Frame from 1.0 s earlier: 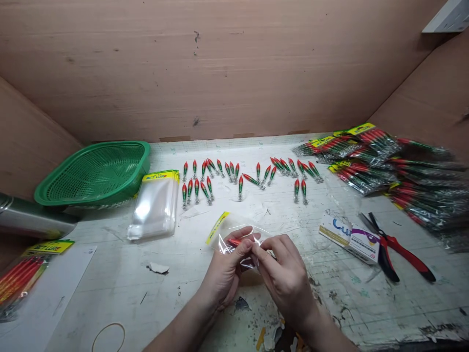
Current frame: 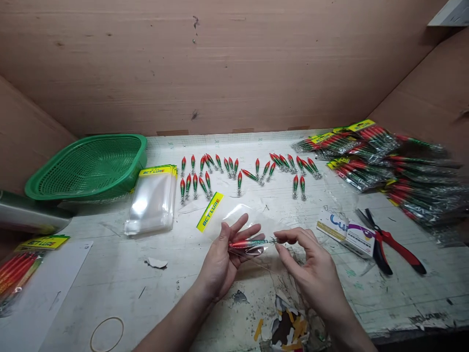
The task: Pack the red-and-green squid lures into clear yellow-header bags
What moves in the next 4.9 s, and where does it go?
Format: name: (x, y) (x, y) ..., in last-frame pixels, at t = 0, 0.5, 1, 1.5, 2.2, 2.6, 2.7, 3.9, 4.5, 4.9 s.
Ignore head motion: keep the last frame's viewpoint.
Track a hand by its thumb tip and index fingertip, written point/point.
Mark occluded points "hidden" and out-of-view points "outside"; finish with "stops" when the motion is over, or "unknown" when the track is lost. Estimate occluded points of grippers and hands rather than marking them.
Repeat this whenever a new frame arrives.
red-and-green squid lure: (245, 244) (232, 240) (227, 237) (229, 237) (235, 241) (232, 240) (236, 242) (229, 240) (231, 241) (232, 243)
red-and-green squid lure: (303, 186) (303, 186) (303, 186) (329, 197) (252, 234) (249, 233) (247, 233) (231, 231) (234, 233) (234, 233)
red-and-green squid lure: (295, 185) (295, 185) (295, 185) (295, 185) (295, 185) (295, 185) (295, 185) (289, 250) (249, 226) (241, 223)
left hand: (225, 220)/(246, 217) (244, 231)/(251, 217) (233, 222)/(244, 213) (231, 221)/(245, 214) (236, 226)/(254, 220) (236, 226)/(253, 219) (240, 229)/(256, 222) (236, 225)/(246, 218) (242, 227)/(252, 222) (244, 230)/(250, 223)
right hand: (280, 243)/(276, 239) (262, 249)/(259, 248) (308, 200)/(307, 204) (347, 208)/(346, 204) (283, 253)/(276, 247) (278, 252)/(275, 252) (278, 248)/(274, 247) (313, 258)/(315, 264) (274, 242)/(266, 231) (271, 240)/(262, 238)

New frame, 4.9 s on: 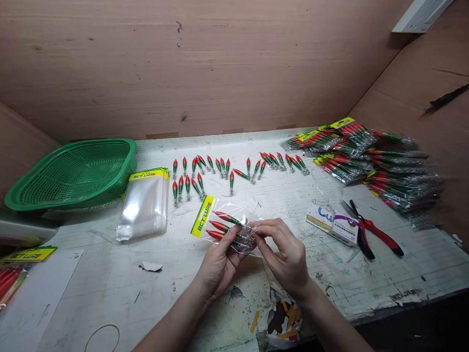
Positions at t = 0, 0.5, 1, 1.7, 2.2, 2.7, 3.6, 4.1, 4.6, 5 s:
red-and-green squid lure: (232, 220) (223, 225) stops
red-and-green squid lure: (300, 162) (300, 162) (301, 163) (313, 162) (256, 223) (236, 227) (227, 220) stops
red-and-green squid lure: (295, 162) (295, 162) (295, 162) (295, 162) (295, 162) (295, 162) (295, 162) (294, 163) (301, 173) (273, 233)
left hand: (236, 227)/(242, 220) (223, 223)/(229, 212) (226, 223)/(233, 213) (225, 223)/(233, 214) (226, 223)/(231, 213) (222, 222)/(229, 212) (227, 224)/(231, 214) (224, 222)/(228, 212) stops
right hand: (261, 234)/(253, 233) (295, 183)/(293, 185) (302, 163)/(308, 167) (317, 166)/(324, 170) (275, 235)/(273, 233) (264, 241)/(261, 234) (258, 239)/(253, 237) (300, 168)/(302, 169) (306, 177)/(312, 177) (295, 243)/(293, 240)

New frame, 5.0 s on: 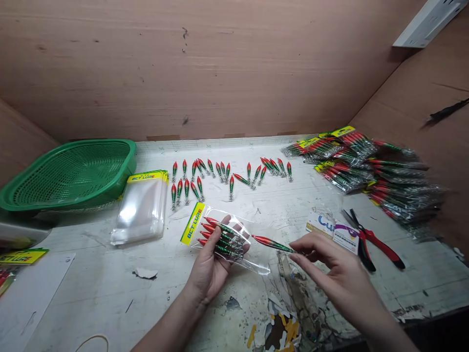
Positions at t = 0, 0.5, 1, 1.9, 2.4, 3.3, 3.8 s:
clear yellow-header bag: (221, 239) (220, 238) (224, 240) (225, 239) (239, 251) (240, 247) (240, 246)
red-and-green squid lure: (217, 248) (215, 248) (219, 251) (222, 252) (232, 256) (232, 252) (232, 251)
red-and-green squid lure: (220, 242) (218, 242) (222, 244) (225, 245) (236, 252) stops
red-and-green squid lure: (222, 235) (221, 235) (224, 237) (227, 239) (240, 249) stops
red-and-green squid lure: (224, 228) (222, 227) (225, 230) (229, 231) (245, 246) stops
red-and-green squid lure: (273, 243) (276, 244) (244, 231) (233, 225) (248, 242) stops
left hand: (220, 226)/(227, 218) (218, 226)/(225, 217) (222, 228)/(229, 218) (228, 231)/(235, 221) (243, 243)/(248, 241) (240, 284)/(210, 248) (238, 282)/(211, 248)
right hand: (296, 254)/(293, 250) (297, 260)/(296, 254) (264, 248)/(261, 240) (263, 243)/(257, 240) (269, 257)/(268, 265) (238, 302)/(237, 307) (237, 298)/(234, 305)

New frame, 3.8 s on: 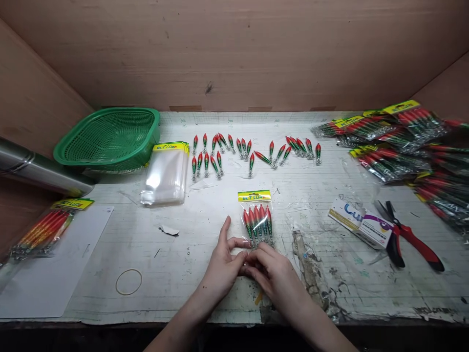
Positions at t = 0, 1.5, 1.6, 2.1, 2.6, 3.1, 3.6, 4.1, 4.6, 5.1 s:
left hand: (253, 251)/(228, 219) (237, 270)/(255, 259) (246, 277)/(260, 264) (242, 258)/(257, 265) (244, 264)/(248, 274) (241, 248)/(247, 254) (247, 247)/(250, 250) (246, 239)/(245, 247) (255, 255)/(262, 219) (254, 274)/(261, 218)
right hand: (250, 264)/(247, 269) (319, 261)/(306, 249) (293, 270)/(282, 265) (284, 267)/(270, 261) (290, 271)/(277, 268) (286, 252)/(282, 256) (279, 249)/(275, 252) (278, 242)/(276, 250) (271, 252)/(269, 239) (277, 247)/(272, 242)

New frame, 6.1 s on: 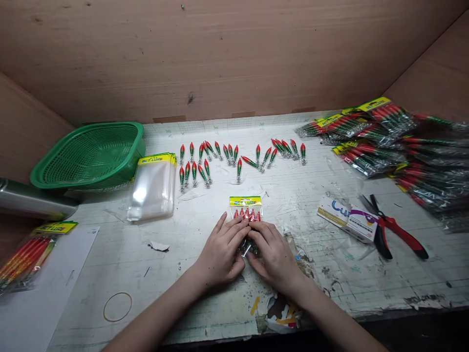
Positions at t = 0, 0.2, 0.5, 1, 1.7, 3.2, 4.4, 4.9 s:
clear yellow-header bag: (247, 227) (247, 227) (248, 226) (248, 225) (248, 226) (247, 223) (253, 225) (365, 144)
left hand: (236, 255)/(254, 230) (237, 256)/(253, 229) (240, 254)/(254, 228) (245, 255)/(257, 227) (256, 253)/(262, 225) (231, 258)/(238, 265) (244, 234)/(231, 240) unknown
right hand: (252, 248)/(244, 233) (251, 250)/(244, 233) (251, 252)/(244, 231) (262, 253)/(254, 238) (266, 251)/(256, 243) (275, 264)/(269, 269) (261, 234)/(264, 237) (370, 166)/(347, 176)

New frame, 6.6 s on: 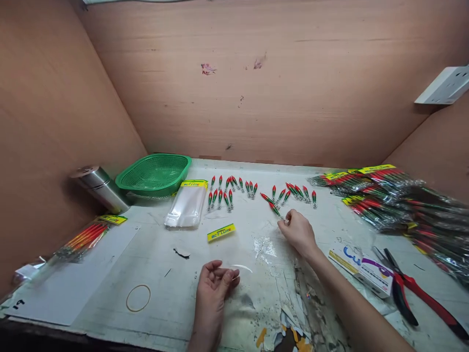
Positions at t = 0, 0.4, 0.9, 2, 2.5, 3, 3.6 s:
clear yellow-header bag: (229, 259) (218, 254) (224, 224) (228, 221) (231, 225) (231, 221) (230, 220)
red-and-green squid lure: (275, 209) (273, 213) (259, 222) (241, 229) (238, 230) (241, 230) (245, 227)
left hand: (236, 270)/(219, 263) (227, 267)/(224, 260) (230, 218)/(230, 218) (240, 222)/(249, 224) (234, 224)/(246, 219) (237, 224)/(246, 218) (225, 218)/(233, 209)
right hand: (280, 220)/(283, 220) (283, 218)/(284, 221) (275, 233)/(275, 231) (254, 254)/(260, 249) (255, 245)/(261, 258) (260, 250)/(255, 241) (260, 245)/(257, 240)

